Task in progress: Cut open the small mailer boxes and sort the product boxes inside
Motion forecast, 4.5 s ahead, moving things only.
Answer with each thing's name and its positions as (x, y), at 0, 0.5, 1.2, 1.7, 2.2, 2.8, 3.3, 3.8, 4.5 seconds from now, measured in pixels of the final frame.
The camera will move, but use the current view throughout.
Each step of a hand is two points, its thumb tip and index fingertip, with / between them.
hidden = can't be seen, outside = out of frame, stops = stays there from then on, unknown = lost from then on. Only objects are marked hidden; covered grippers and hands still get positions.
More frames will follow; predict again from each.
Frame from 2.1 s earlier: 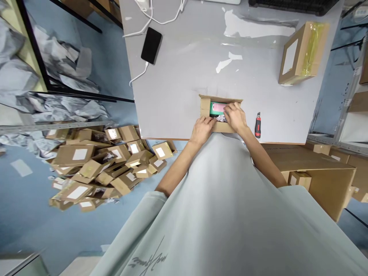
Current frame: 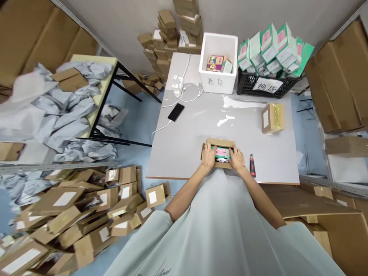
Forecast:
green and pink product box: (222, 153) (217, 151) (195, 163) (185, 153) (179, 152) (188, 148) (184, 147) stops
left hand: (213, 151)/(217, 148) (204, 154)/(213, 140) (199, 136)/(206, 134) (194, 132)/(194, 126) (188, 135)/(195, 130) (198, 136)/(196, 126) (184, 131)/(194, 127) (187, 134)/(191, 129) (183, 133)/(187, 127)
right hand: (231, 160)/(229, 149) (228, 157)/(227, 145) (216, 167)/(212, 165) (205, 165)/(211, 153) (205, 167)/(203, 164) (198, 166)/(212, 155) (204, 167)/(200, 166) (206, 160)/(208, 155) (198, 164)/(200, 159)

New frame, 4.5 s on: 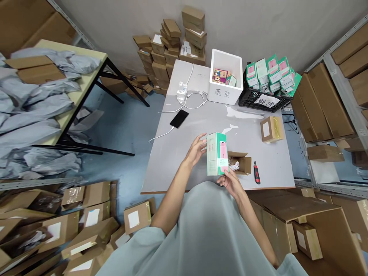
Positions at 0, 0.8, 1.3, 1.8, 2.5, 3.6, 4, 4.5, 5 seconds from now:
opened cardboard mailer box: (239, 163) (239, 163) (239, 163) (239, 163) (239, 163) (239, 163) (239, 163) (242, 159) (224, 176)
green and pink product box: (217, 154) (217, 151) (218, 155) (219, 155) (225, 154) (228, 115) (222, 77) stops
left hand: (207, 140)/(207, 135) (215, 141)/(207, 135) (210, 139)/(213, 137) (221, 143)/(214, 139) (220, 139)/(219, 140) (241, 116)/(233, 116) (238, 93)/(233, 92) (212, 158)/(209, 163) (204, 170)/(204, 170)
right hand: (223, 171)/(220, 166) (220, 169)/(226, 158) (229, 171)/(224, 174) (219, 175)/(225, 162) (225, 172)/(233, 159) (247, 117)/(243, 117) (239, 94)/(238, 95) (246, 163)/(241, 163) (235, 169)/(232, 166)

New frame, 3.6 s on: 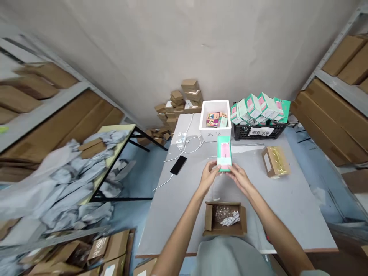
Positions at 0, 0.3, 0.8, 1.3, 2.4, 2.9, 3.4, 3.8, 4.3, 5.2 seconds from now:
opened cardboard mailer box: (225, 219) (225, 219) (230, 215) (206, 239) outside outside hidden hidden hidden hidden
green and pink product box: (224, 153) (214, 119) stops
left hand: (220, 164)/(217, 162) (217, 139)/(213, 139) (202, 212)/(203, 217) (193, 230)/(196, 227) outside outside unknown
right hand: (227, 164)/(227, 162) (220, 138)/(221, 138) (247, 212)/(245, 211) (230, 226)/(231, 218) outside outside unknown

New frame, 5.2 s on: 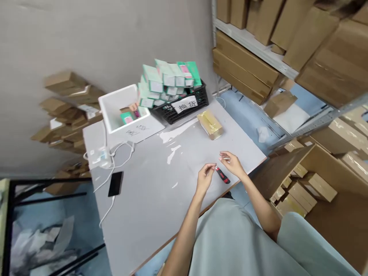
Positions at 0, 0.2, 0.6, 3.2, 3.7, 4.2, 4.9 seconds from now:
large taped cardboard mailer box: (322, 188) (322, 188) (322, 188) (318, 188) (298, 173) (237, 160) (234, 160)
left hand: (215, 166)/(216, 165) (227, 173)/(227, 174) (255, 212)/(253, 210) (310, 190)/(309, 180) (305, 178)/(293, 167) (242, 159)/(239, 156) (299, 172)/(301, 170)
right hand: (220, 159)/(219, 154) (231, 167)/(231, 162) (258, 208)/(259, 203) (337, 204)/(336, 202) (339, 210)/(331, 197) (258, 190)/(254, 182) (305, 182)/(302, 181)

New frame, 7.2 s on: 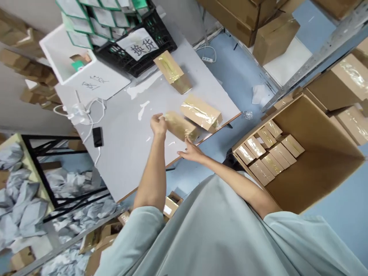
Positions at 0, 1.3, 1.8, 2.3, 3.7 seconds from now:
taped cardboard mailer box: (255, 147) (252, 146) (251, 144) (276, 163) (164, 147)
left hand: (165, 117)/(164, 115) (246, 147)/(245, 142) (251, 143)/(249, 138) (268, 158)/(272, 153) (147, 140)/(149, 137)

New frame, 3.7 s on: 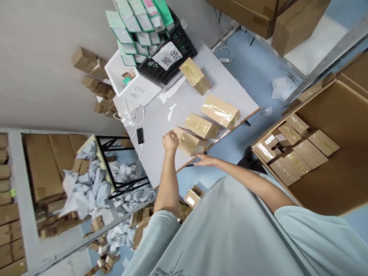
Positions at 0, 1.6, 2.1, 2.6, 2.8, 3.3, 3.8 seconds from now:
taped mailer box with white label: (270, 143) (283, 132) (274, 138) (296, 149) (305, 160) (274, 153) (175, 174)
left hand: (176, 135)/(177, 132) (274, 133)/(272, 127) (268, 138)/(265, 134) (280, 153)/(281, 150) (283, 164)/(284, 157) (253, 171)/(249, 158) (147, 180)/(146, 176)

